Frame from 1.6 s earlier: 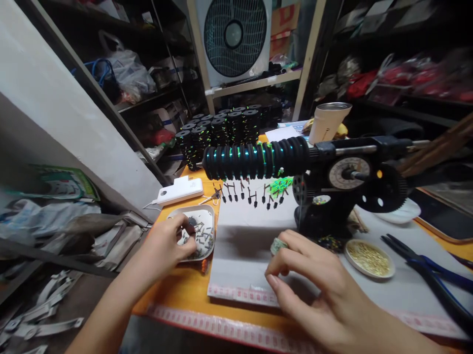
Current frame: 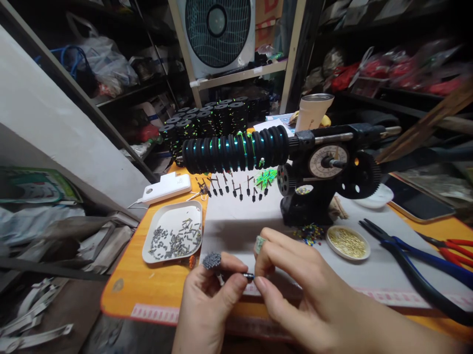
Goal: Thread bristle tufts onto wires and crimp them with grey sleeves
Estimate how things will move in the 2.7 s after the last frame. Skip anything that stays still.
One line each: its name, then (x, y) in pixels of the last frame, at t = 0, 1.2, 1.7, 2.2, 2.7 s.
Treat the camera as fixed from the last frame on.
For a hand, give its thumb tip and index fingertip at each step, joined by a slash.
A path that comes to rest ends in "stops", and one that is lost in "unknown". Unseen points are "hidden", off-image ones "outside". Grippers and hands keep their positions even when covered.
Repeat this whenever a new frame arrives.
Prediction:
small black tuft piece on a thin wire: (249, 277) (267, 254) (257, 218) (272, 204) (272, 204)
left hand: (246, 272)/(238, 271) (249, 279)/(270, 307) unknown
right hand: (265, 280)/(268, 292) (266, 262)/(253, 271) (285, 234)/(257, 212) (259, 286)/(249, 297) (250, 260)/(241, 268)

